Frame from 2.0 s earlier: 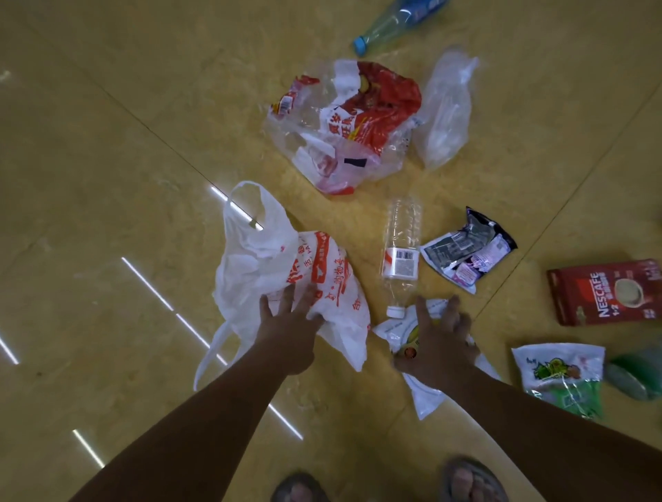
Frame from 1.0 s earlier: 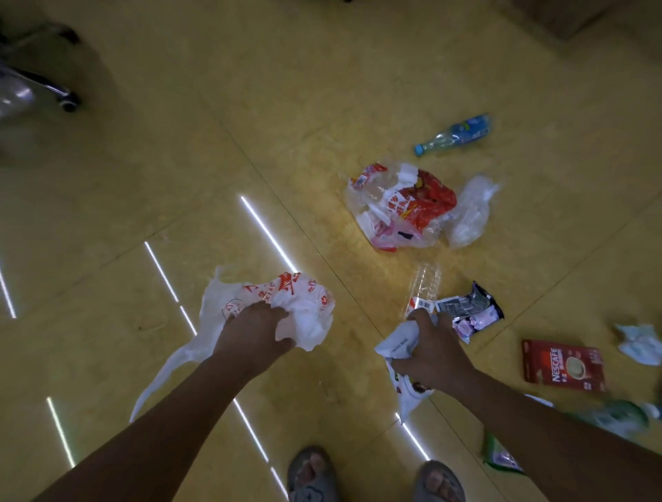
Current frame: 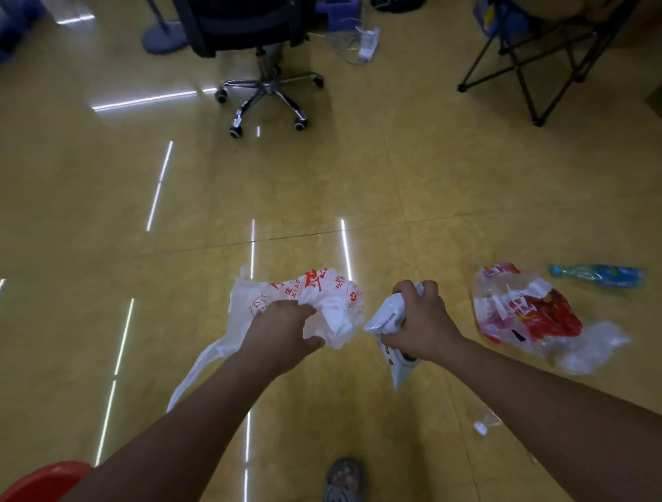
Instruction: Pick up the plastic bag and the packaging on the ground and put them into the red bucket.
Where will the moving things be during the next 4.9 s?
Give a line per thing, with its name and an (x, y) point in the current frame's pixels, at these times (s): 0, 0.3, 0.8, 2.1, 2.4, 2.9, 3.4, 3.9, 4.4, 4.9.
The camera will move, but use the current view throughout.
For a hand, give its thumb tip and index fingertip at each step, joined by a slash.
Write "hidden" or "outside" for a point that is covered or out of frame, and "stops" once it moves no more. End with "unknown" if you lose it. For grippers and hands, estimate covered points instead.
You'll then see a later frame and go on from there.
white plastic bag with red print: (292, 302) (236, 315) (85, 400) outside outside outside outside outside outside outside
white snack packet: (394, 333) (357, 321) (261, 350) outside (79, 499) (97, 496) (97, 496) (97, 496) (97, 496) hidden
left hand: (325, 337)/(316, 303) (278, 348)/(265, 312) (128, 420)/(125, 377) outside outside outside outside outside outside outside/(40, 483)
right hand: (383, 339)/(393, 296) (336, 335)/(343, 287) (199, 386)/(201, 325) outside outside outside outside outside outside (167, 476)/(201, 419)

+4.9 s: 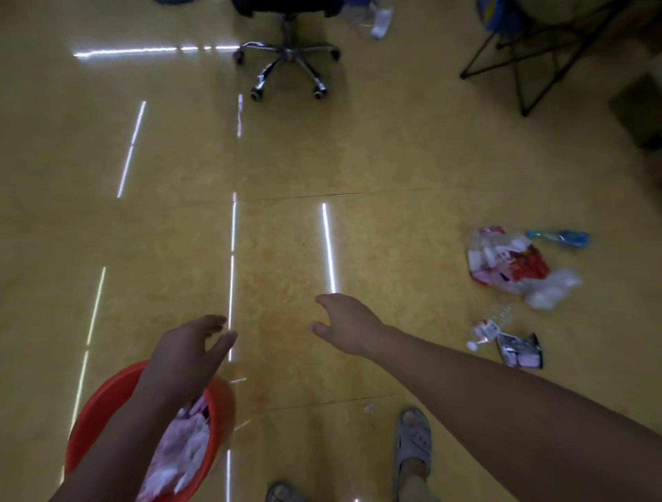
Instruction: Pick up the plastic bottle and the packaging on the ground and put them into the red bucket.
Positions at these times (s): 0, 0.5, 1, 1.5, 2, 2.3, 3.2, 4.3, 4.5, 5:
clear plastic bottle with red and white label: (488, 329) (488, 329) (488, 329) (488, 329) (488, 329) (488, 329) (493, 323) (621, 311) (643, 296) (646, 284)
green and white snack packet: hidden hidden (513, 443) (513, 443) (513, 443) (513, 443) (513, 435) (646, 411) outside outside
left hand: (234, 335)/(225, 323) (411, 289)/(393, 269) (558, 285)/(540, 265) (595, 327)/(584, 310) (561, 358)/(557, 345) (522, 364)/(525, 350) (487, 353)/(490, 342) (605, 334)/(631, 339) (625, 320)/(656, 324) (634, 318)/outside
right hand: (309, 323)/(316, 296) (472, 310)/(474, 292) (594, 336)/(593, 329) (634, 406)/(638, 400) (604, 460)/(614, 465) (563, 459)/(572, 468) (510, 439)/(539, 455) outside outside outside

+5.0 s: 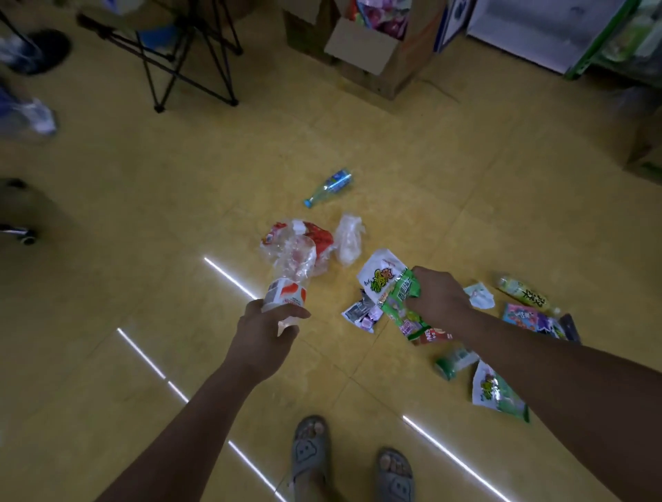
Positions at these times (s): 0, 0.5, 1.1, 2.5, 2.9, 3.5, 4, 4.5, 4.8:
clear plastic bottle with red and white label: (290, 285) (225, 337) (83, 479) outside outside outside outside outside outside
green and white snack packet: (394, 292) (336, 296) (259, 348) outside outside outside outside outside outside
left hand: (296, 330)/(312, 308) (246, 386)/(258, 364) outside/(137, 496) outside outside outside outside outside outside
right hand: (408, 299)/(415, 291) (353, 307)/(354, 293) (261, 365)/(261, 346) outside outside outside outside outside outside

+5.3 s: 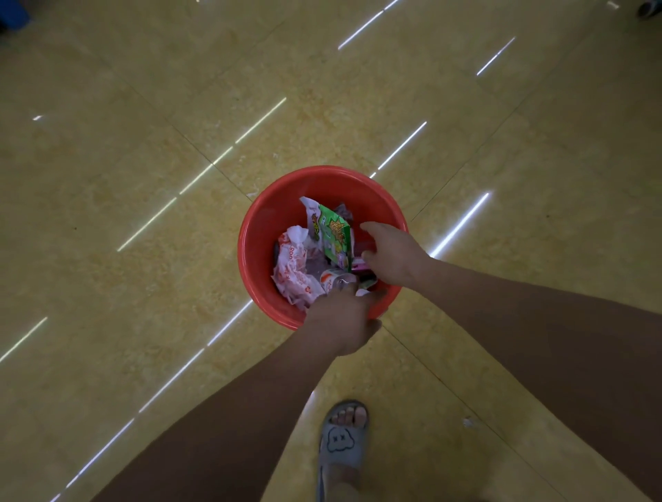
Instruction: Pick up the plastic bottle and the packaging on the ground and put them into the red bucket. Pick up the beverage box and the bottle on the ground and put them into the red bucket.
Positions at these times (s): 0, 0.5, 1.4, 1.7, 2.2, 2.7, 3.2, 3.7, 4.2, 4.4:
left hand: (379, 322)/(383, 282) (426, 295)/(419, 256) outside outside outside outside outside outside outside outside
right hand: (367, 248)/(363, 230) (454, 254)/(453, 221) outside outside outside outside outside outside outside outside

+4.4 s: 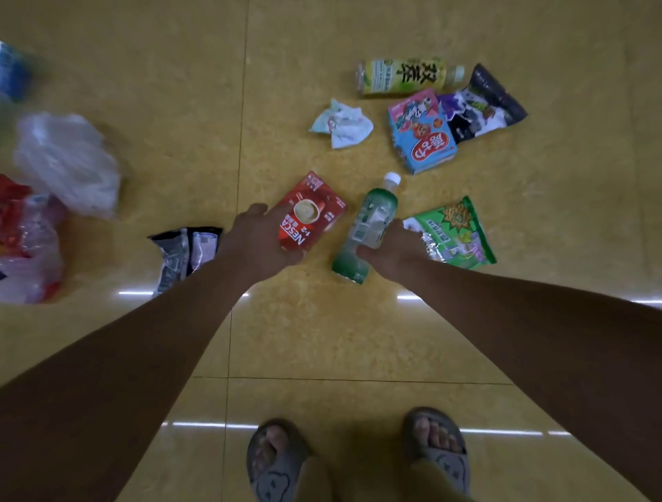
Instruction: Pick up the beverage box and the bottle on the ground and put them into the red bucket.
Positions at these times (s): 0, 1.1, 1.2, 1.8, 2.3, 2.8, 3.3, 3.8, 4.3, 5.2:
red Nescafe box: (307, 212) (271, 185) (263, 162) outside hidden hidden hidden hidden hidden hidden
green bottle with white cap: (367, 231) (362, 184) (361, 163) outside hidden hidden hidden hidden hidden hidden
left hand: (311, 256)/(294, 208) (280, 232)/(218, 140) (267, 211)/(186, 106) unknown
right hand: (355, 245)/(389, 228) (343, 216)/(382, 181) (339, 197)/(385, 157) outside unknown

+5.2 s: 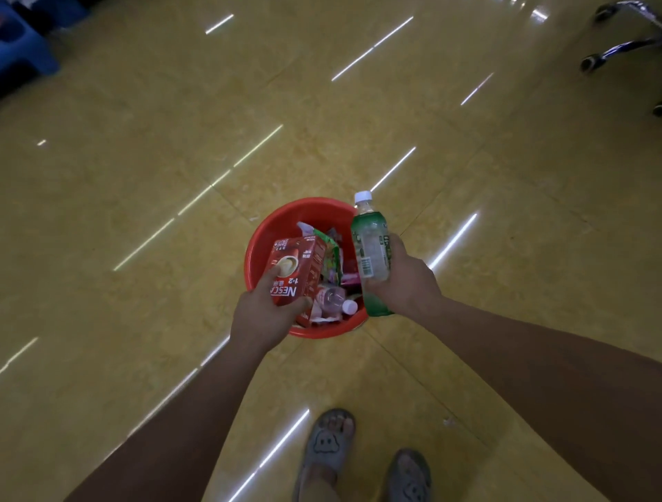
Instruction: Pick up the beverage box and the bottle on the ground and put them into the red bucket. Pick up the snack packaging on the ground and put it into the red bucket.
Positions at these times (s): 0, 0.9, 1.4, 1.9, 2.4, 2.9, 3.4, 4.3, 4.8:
red Nescafe box: (296, 269) (299, 280) (296, 282) (314, 293) (314, 293) (314, 293) hidden hidden hidden
green bottle with white cap: (372, 256) (338, 258) (332, 258) (347, 265) (347, 265) (347, 265) (347, 265) hidden hidden
left hand: (309, 298)/(279, 267) (320, 315)/(316, 283) (328, 311)/(308, 287) (352, 243)/(340, 223) (537, 181)/(495, 120) unknown
right hand: (364, 276)/(387, 234) (342, 292)/(347, 268) (337, 300)/(348, 273) (375, 267)/(388, 244) (549, 251)/(570, 213) unknown

